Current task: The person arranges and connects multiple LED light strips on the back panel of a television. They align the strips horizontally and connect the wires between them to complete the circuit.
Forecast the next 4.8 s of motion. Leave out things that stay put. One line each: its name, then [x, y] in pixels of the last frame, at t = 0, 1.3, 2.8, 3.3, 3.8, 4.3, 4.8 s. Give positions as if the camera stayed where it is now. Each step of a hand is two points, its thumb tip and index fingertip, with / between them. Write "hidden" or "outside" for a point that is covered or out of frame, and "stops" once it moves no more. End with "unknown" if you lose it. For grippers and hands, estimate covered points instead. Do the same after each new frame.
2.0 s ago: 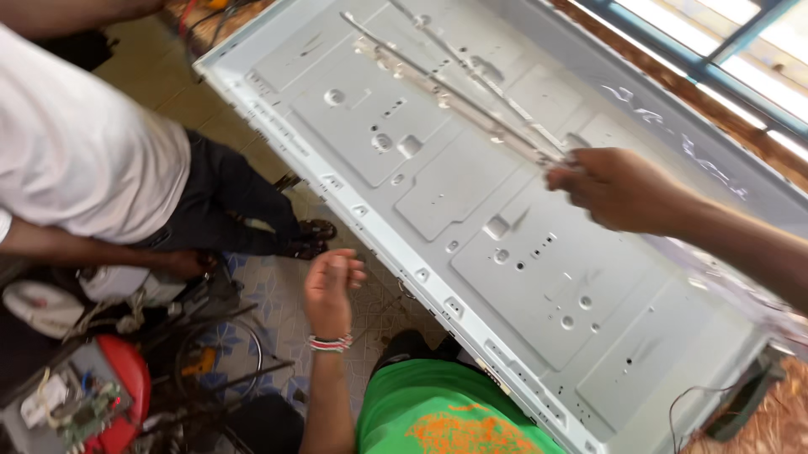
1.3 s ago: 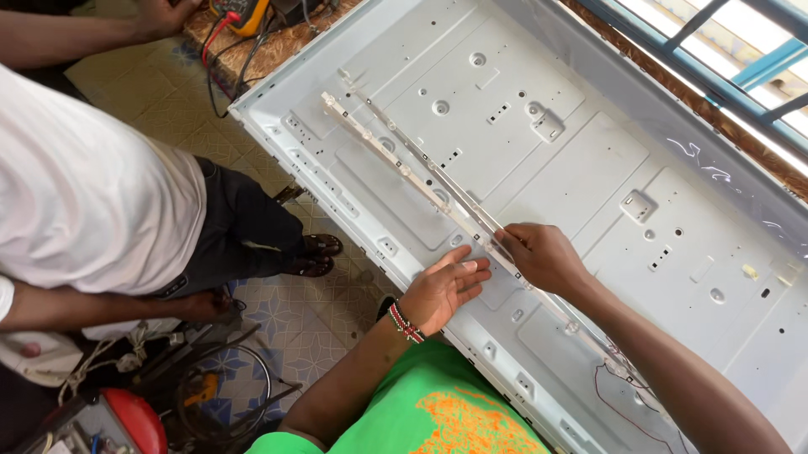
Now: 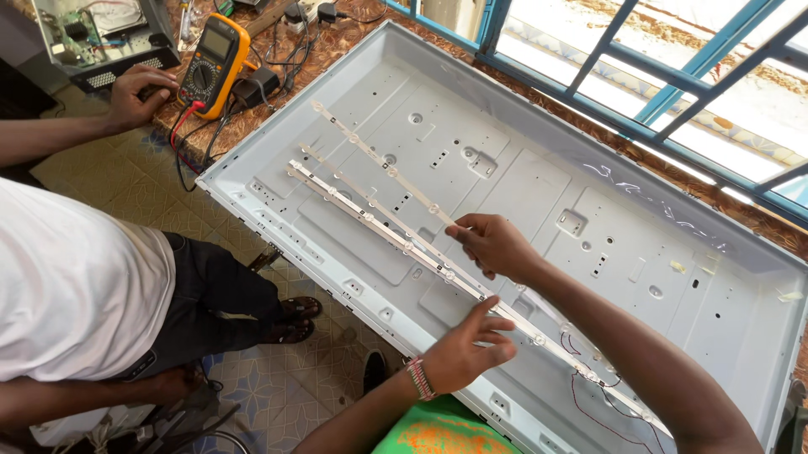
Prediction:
white LED strip with long wire: [470, 240] [516, 212] [516, 212] [518, 223] [526, 224] [534, 210] [531, 170]
white LED strip: [473, 290] [476, 273] [536, 262] [531, 240] stops
left hand: [510, 348]/[497, 300] [488, 306]/[496, 295] [531, 255]/[519, 250] [559, 259]/[564, 270] [555, 250]/[560, 262] [555, 225]/[564, 230] [562, 196]/[569, 202]
right hand: [447, 228]/[454, 244] [651, 423]/[656, 402] [675, 364]/[651, 383] [658, 384]/[639, 381] [675, 374]/[648, 369] [683, 418]/[656, 411] outside

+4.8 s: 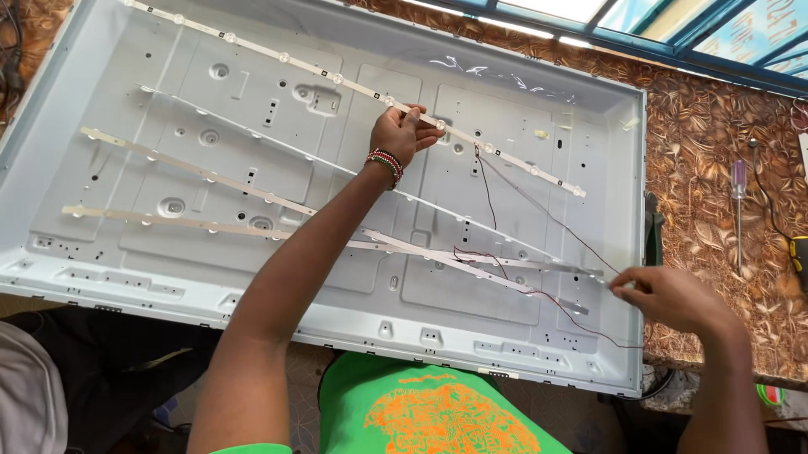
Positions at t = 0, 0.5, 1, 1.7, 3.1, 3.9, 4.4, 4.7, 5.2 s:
white LED strip with long wire: [366, 92] [359, 100] [379, 100] [358, 111] [358, 111] [358, 111] [358, 111] [358, 107] [356, 101]
white LED strip: [372, 183] [372, 183] [372, 183] [372, 183] [361, 141] [382, 138] [375, 162] [383, 161] [377, 145]
left hand: [413, 108]/[424, 112] [409, 110]/[416, 115] [403, 96]/[402, 113] [368, 338]/[363, 300] [374, 337]/[372, 309] [377, 347]/[374, 314] [382, 191]/[391, 168] [383, 170]/[391, 162] [375, 154]/[385, 146]
right hand: [618, 292]/[614, 293] [654, 329]/[638, 331] [749, 234]/[741, 209] [507, 250]/[500, 230] [504, 209]/[493, 208] [504, 228]/[498, 218] [495, 232]/[488, 215] [541, 212]/[539, 202] [539, 209]/[538, 197]

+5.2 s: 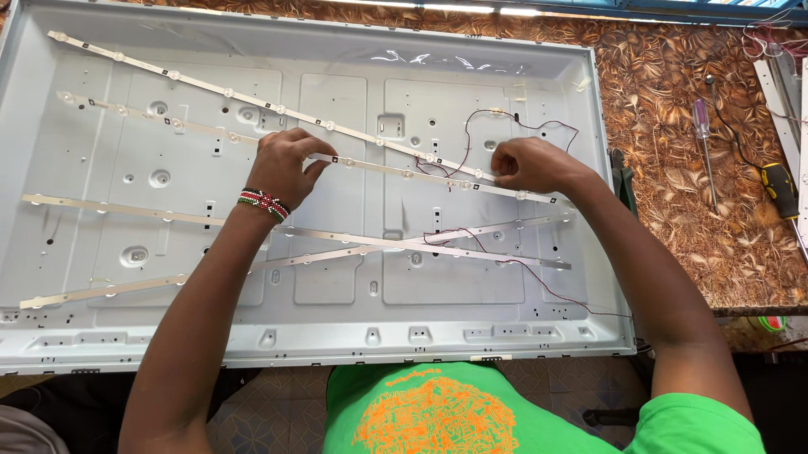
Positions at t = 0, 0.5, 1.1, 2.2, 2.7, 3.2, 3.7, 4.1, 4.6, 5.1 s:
white LED strip with long wire: [290, 113] [295, 106] [308, 127] [337, 150] [318, 166] [301, 185] [295, 147] stops
white LED strip: [316, 155] [313, 170] [301, 156] [318, 93] [344, 83] stops
white LED strip with long wire: [303, 259] [303, 259] [303, 259] [303, 259] [303, 259] [303, 259] [303, 259] [290, 261] [289, 272] [285, 274]
white LED strip: [300, 232] [300, 232] [300, 232] [300, 232] [300, 232] [300, 232] [300, 232] [277, 229] [290, 191] [287, 192]
left hand: [326, 162]/[333, 152] [322, 173]/[330, 167] [315, 161]/[321, 157] [332, 151]/[300, 121] [316, 153]/[323, 155] [332, 187]/[328, 168] [297, 280]/[287, 239] [289, 269]/[293, 250] [281, 277]/[293, 269] [290, 285]/[292, 268]
right hand: [500, 185]/[497, 174] [500, 174]/[499, 169] [503, 178]/[500, 171] [489, 109]/[494, 101] unknown

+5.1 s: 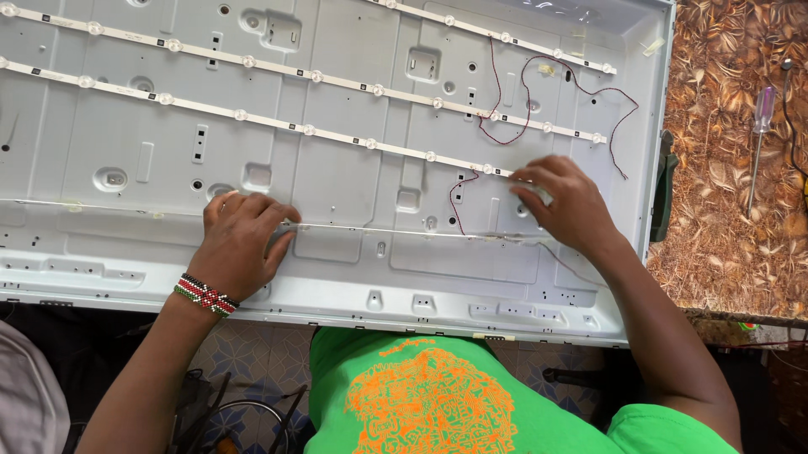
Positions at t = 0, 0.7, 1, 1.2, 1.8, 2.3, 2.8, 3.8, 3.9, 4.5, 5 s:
white LED strip with long wire: [288, 224] [298, 211] [295, 200] [290, 195] [270, 196] [253, 193] [295, 140] [309, 126] [307, 129] [323, 158] [280, 191]
white LED strip: [297, 129] [312, 134] [312, 134] [312, 134] [312, 134] [302, 145] [310, 183] [310, 183] [310, 183] [310, 183] [312, 214]
left hand: [290, 234]/[294, 215] [282, 204]/[292, 197] [286, 203]/[293, 197] [282, 200]/[287, 192] [259, 205]/[256, 199] [242, 195]/[241, 195] [292, 142]/[288, 141] [307, 131]/[295, 131] [307, 134]/[294, 133] [306, 137]/[295, 126] [253, 172]/[247, 150]
right hand: [515, 191]/[512, 177] [536, 248]/[519, 236] [576, 238]/[562, 245] [580, 239]/[565, 236] [603, 211]/[584, 209] [563, 235]/[555, 226] [583, 205]/[570, 201] [583, 198]/[576, 185] [594, 205]/[586, 197] [609, 236]/[599, 232] unknown

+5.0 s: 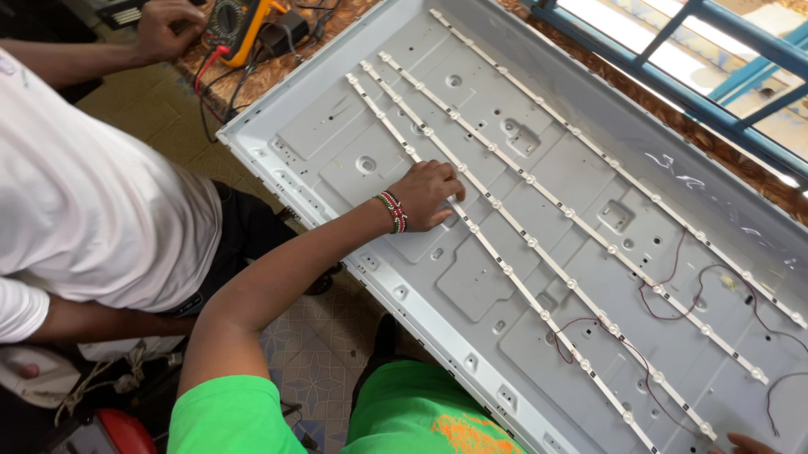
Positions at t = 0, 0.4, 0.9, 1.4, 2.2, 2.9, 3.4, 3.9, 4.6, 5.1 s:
white LED strip with long wire: [524, 235] [524, 235] [524, 235] [524, 235] [524, 235] [524, 235] [524, 235] [507, 216] [499, 238] [512, 241]
white LED strip: [501, 262] [493, 262] [480, 264] [471, 272] [481, 276] [465, 280] [464, 266] stops
left hand: [449, 213]/[457, 198] [446, 211]/[449, 203] [433, 228]/[435, 218] [416, 229]/[420, 208] [366, 169]/[316, 118] [360, 170]/[308, 129] [362, 166]/[308, 122] [398, 199]/[359, 151] [397, 205]/[358, 151] [413, 190]/[367, 138]

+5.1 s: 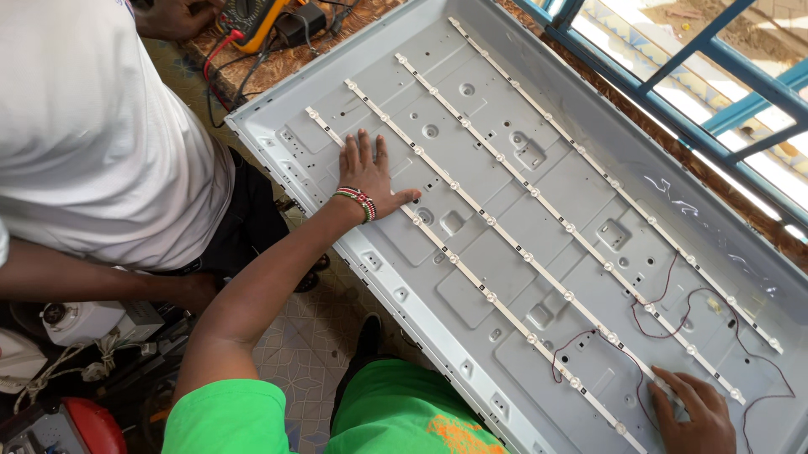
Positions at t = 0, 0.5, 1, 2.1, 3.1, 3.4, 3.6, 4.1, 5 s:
white LED strip with long wire: [520, 250] [520, 249] [515, 231] stops
white LED strip: [473, 280] [473, 280] [476, 283] [466, 288] [436, 254] stops
left hand: [420, 193]/[378, 136] [415, 195]/[382, 138] [393, 197]/[350, 142] [379, 196]/[347, 150] [386, 190]/[348, 147] [394, 189]/[365, 140] [455, 286]/[452, 222] [499, 404]/[520, 378] [508, 384]/[518, 362]
right hand: [652, 386]/[655, 370] [654, 384]/[659, 370] [592, 405]/[587, 395] [586, 427]/[586, 421] [638, 412]/[639, 404] [682, 426]/[684, 421] outside/[751, 452] outside outside/[805, 329]

